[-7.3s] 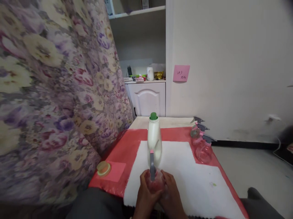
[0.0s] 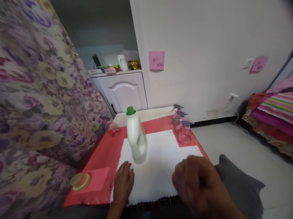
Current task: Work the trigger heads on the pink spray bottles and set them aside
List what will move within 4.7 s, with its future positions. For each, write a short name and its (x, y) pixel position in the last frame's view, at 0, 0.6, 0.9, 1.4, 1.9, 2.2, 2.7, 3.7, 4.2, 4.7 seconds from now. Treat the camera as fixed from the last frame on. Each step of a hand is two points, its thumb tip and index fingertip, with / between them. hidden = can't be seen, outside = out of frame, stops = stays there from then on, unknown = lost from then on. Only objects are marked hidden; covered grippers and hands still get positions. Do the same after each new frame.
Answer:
round pink spray bottle: (185, 136) (185, 135) (185, 135) (192, 132) (174, 151) (152, 173) stops
grey and pink trigger head: (187, 124) (187, 124) (186, 124) (198, 120) (179, 137) (149, 158) (146, 159) stops
left hand: (131, 169)/(131, 164) (130, 170)/(130, 164) (130, 170)/(130, 164) (130, 170)/(130, 164) (130, 171)/(130, 165) (130, 171)/(130, 166) (130, 172)/(131, 166) (143, 177)/(145, 169) (143, 173)/(145, 166) (139, 177)/(141, 168)

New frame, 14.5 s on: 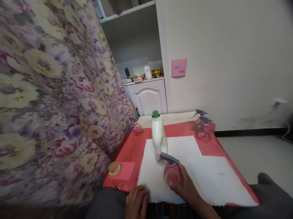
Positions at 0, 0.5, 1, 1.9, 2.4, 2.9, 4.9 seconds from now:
round pink spray bottle: (173, 175) (173, 172) (173, 169) (176, 168) (175, 169) (175, 168) (175, 172)
left hand: (147, 196)/(149, 192) (171, 168)/(168, 156) (173, 161)/(170, 154) (176, 159)/(172, 154) unknown

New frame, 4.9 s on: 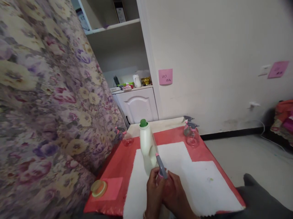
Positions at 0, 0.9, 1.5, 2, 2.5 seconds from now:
grey and pink trigger head: (162, 167) (149, 165) (144, 169) (136, 174) (137, 170)
left hand: (166, 174)/(163, 171) (158, 173)/(153, 166) (153, 172)/(150, 165) (146, 176)/(145, 166) (134, 181)/(136, 169)
right hand: (162, 191)/(168, 173) (165, 195)/(170, 172) (166, 195)/(169, 172) (166, 194)/(169, 172) (166, 187)/(170, 173)

